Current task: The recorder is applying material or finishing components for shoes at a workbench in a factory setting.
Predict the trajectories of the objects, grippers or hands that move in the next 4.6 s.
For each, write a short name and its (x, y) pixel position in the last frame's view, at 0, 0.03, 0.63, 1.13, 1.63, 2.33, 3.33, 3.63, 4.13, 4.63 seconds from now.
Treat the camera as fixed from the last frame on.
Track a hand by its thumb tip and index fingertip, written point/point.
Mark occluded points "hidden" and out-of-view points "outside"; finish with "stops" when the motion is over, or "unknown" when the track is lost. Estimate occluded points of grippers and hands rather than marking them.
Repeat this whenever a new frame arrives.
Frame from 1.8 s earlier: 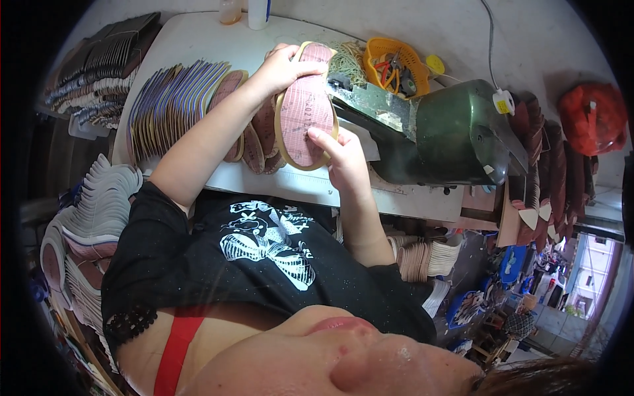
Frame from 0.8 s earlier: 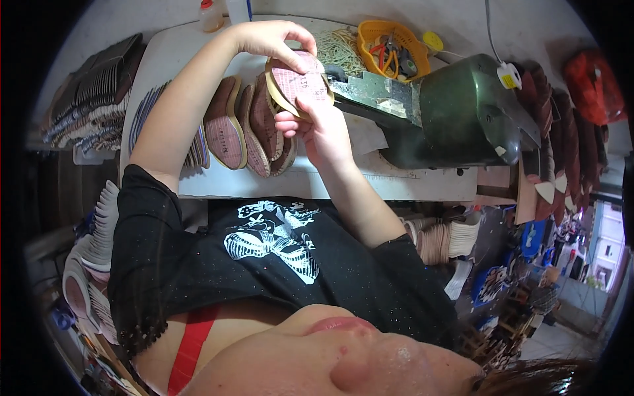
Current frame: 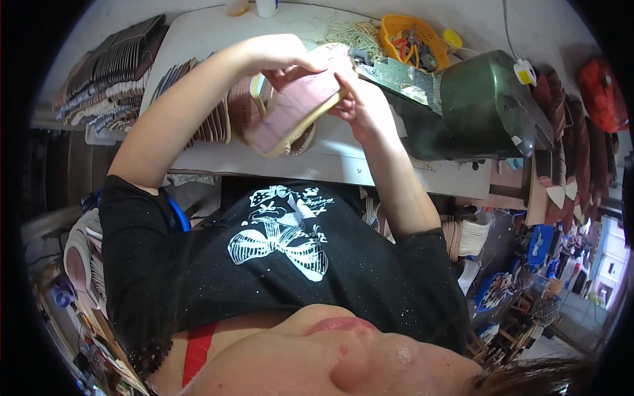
pink insole with yellow edging: (302, 97) (307, 99) (332, 80) (335, 62) (322, 47) (333, 108) (257, 126) (266, 138) (290, 134) (272, 98)
left hand: (323, 69)/(301, 78) (326, 68)/(304, 81) (335, 52)/(314, 55) (333, 34)/(308, 38) (331, 53)/(329, 47) (346, 67)/(320, 74) (285, 46)/(300, 56) (298, 67)/(310, 76) (247, 63)/(242, 54) (252, 101)/(244, 91)
right hand: (338, 77)/(327, 79) (337, 81)/(326, 83) (335, 84)/(326, 81) (327, 84)/(314, 84) (344, 64)/(321, 72) (342, 94)/(334, 92) (282, 112)/(285, 111) (295, 111)/(304, 108) (298, 169)/(308, 153) (281, 134)/(276, 99)

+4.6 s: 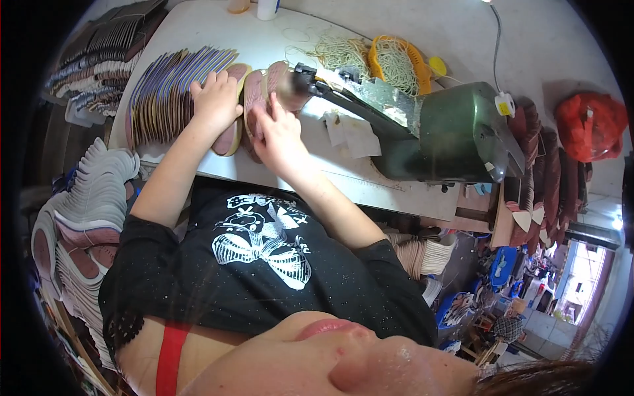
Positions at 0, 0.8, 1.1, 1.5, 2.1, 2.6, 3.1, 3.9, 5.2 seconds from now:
pink insole with yellow edging: (257, 102) (255, 118) stops
pink insole with yellow edging: (230, 111) (241, 120) (258, 95) (285, 120) (316, 120) (302, 92) (303, 97) (298, 72) (305, 93)
left hand: (234, 102)/(228, 91) (231, 100)/(232, 100) (203, 65)/(199, 56) (287, 85)/(298, 79) (326, 101)/(325, 98) (311, 87)/(289, 77) (323, 107)/(306, 71) (322, 68)/(300, 49) (320, 110)/(315, 93)
right hand: (259, 140)/(260, 104) (233, 156)/(245, 110) (275, 147)/(278, 112) (327, 140)/(302, 133) (312, 144)/(304, 133) (293, 116)/(287, 103) (301, 136)/(290, 134) (304, 113)/(317, 111) (319, 125)/(323, 108)

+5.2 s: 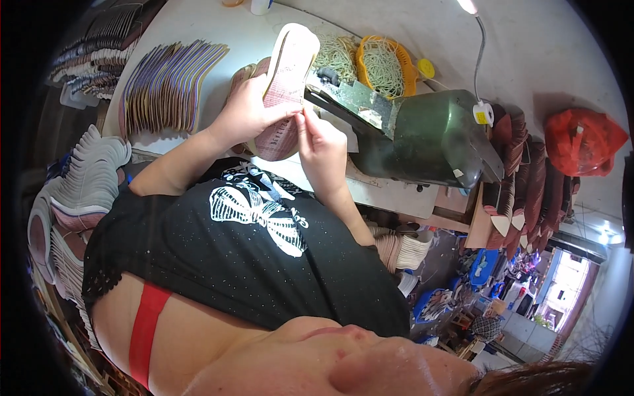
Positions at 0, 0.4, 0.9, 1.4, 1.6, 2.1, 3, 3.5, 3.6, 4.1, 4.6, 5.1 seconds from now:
pink insole with yellow edging: (284, 94) (287, 91) (298, 89) (294, 85) (287, 82) (277, 73) (271, 66) (269, 70) (269, 66) (266, 116) (275, 112) (269, 124)
left hand: (297, 110)/(295, 93) (292, 67)/(294, 61) (304, 66)/(297, 62) (308, 59)/(305, 21) (297, 79)/(309, 64) (294, 70)/(282, 63) (292, 61)/(280, 54) (290, 62)/(278, 56) (287, 61)/(275, 54) (295, 86)/(271, 97) (285, 93)/(288, 78) (270, 121)/(287, 92)
right hand: (297, 123)/(302, 107) (286, 130)/(277, 126) (297, 121)/(292, 113) (289, 109)/(273, 110) (295, 97)/(278, 100) (312, 83)/(297, 76) (301, 81)/(294, 75) (303, 79)/(296, 73) (301, 77)/(294, 72) (298, 101)/(293, 92) (262, 144)/(261, 130) (307, 102)/(315, 97)

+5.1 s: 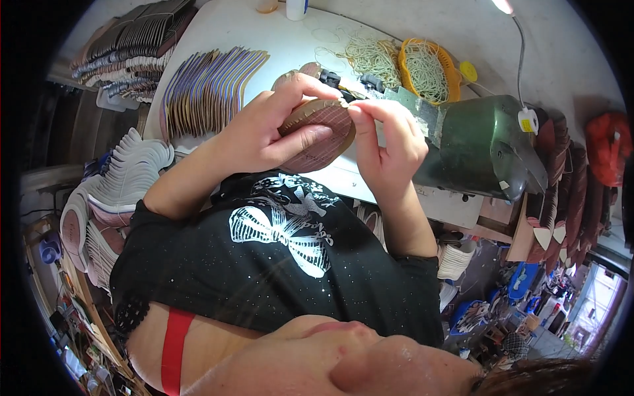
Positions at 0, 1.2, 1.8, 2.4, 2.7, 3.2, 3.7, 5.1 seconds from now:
pink insole with yellow edging: (315, 134) (315, 85) (320, 83) (337, 117) (339, 109) (349, 87) (352, 79) (321, 71)
left hand: (316, 130)/(332, 101) (333, 81)/(322, 76) (338, 80)/(325, 78) (343, 81)/(318, 95) (344, 68)/(307, 76) (351, 71)/(353, 66) (349, 83)/(361, 76) (340, 71)/(323, 68)
right hand: (353, 111)/(360, 107) (325, 95)/(317, 82) (335, 90)/(324, 76) (330, 138)/(325, 128) (330, 127)/(319, 127) (341, 116)/(332, 110) (345, 93)/(333, 91) (355, 83)/(337, 78)

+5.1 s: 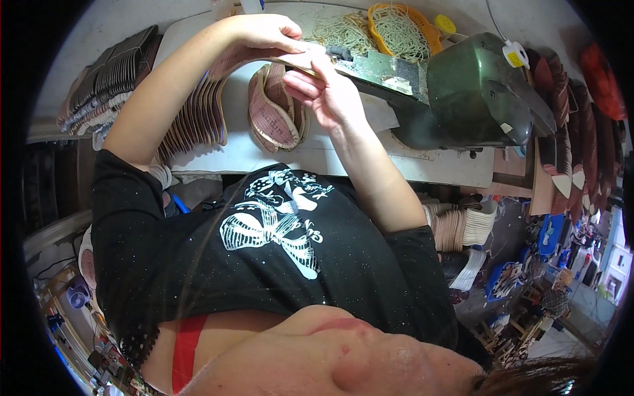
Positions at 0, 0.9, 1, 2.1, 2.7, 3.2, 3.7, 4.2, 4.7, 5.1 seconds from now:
pink insole with yellow edging: (274, 55) (313, 73) (306, 75) (239, 96) (234, 91) stops
pink insole with yellow edging: hidden hidden hidden hidden (218, 94) (225, 79) (260, 78) (291, 92) (302, 101) (307, 97)
left hand: (305, 52)/(287, 54) (317, 43)/(284, 61) (311, 42)/(280, 60) (240, 60)/(243, 58) (224, 109)/(214, 99) (237, 100)/(228, 111) (253, 60)/(257, 51) (298, 81)/(300, 70) (308, 95)/(310, 80) (316, 97)/(313, 85)
right hand: (321, 59)/(304, 59) (322, 86)/(316, 92) (312, 86)/(307, 93) (239, 171)/(234, 169) (266, 149)/(271, 132) (254, 139)/(258, 115) (289, 138)/(281, 107) (297, 116)/(287, 104) (309, 131)/(304, 121) (309, 134)/(310, 127)

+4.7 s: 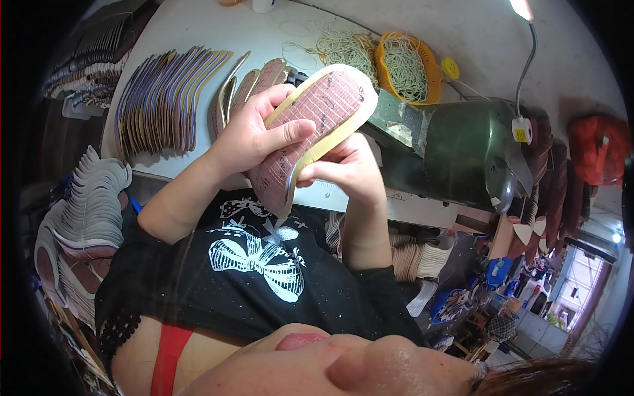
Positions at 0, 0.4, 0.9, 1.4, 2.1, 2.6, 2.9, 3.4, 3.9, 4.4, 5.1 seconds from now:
pink insole with yellow edging: (302, 136) (310, 133) (317, 136) (304, 131) (290, 98) (303, 109) (307, 109) (314, 96) (306, 79) (272, 98) (310, 112)
left hand: (313, 131)/(313, 109) (322, 138)/(318, 118) (332, 136)/(329, 120) (324, 134)/(320, 104) (312, 84)/(306, 68) (325, 67)/(307, 60) (325, 61)/(306, 57) (332, 50)/(308, 52) (315, 76)/(313, 65) (306, 82)/(274, 81) (314, 91)/(282, 80)
right hand: (304, 172)/(298, 158) (303, 175)/(303, 165) (310, 171)/(303, 155) (302, 167)/(295, 160) (287, 166)/(288, 157) (311, 153)/(301, 139) (319, 154)/(310, 137) (300, 139)/(281, 137) (327, 98)/(303, 95) (337, 88)/(313, 86) (317, 112)/(306, 107)

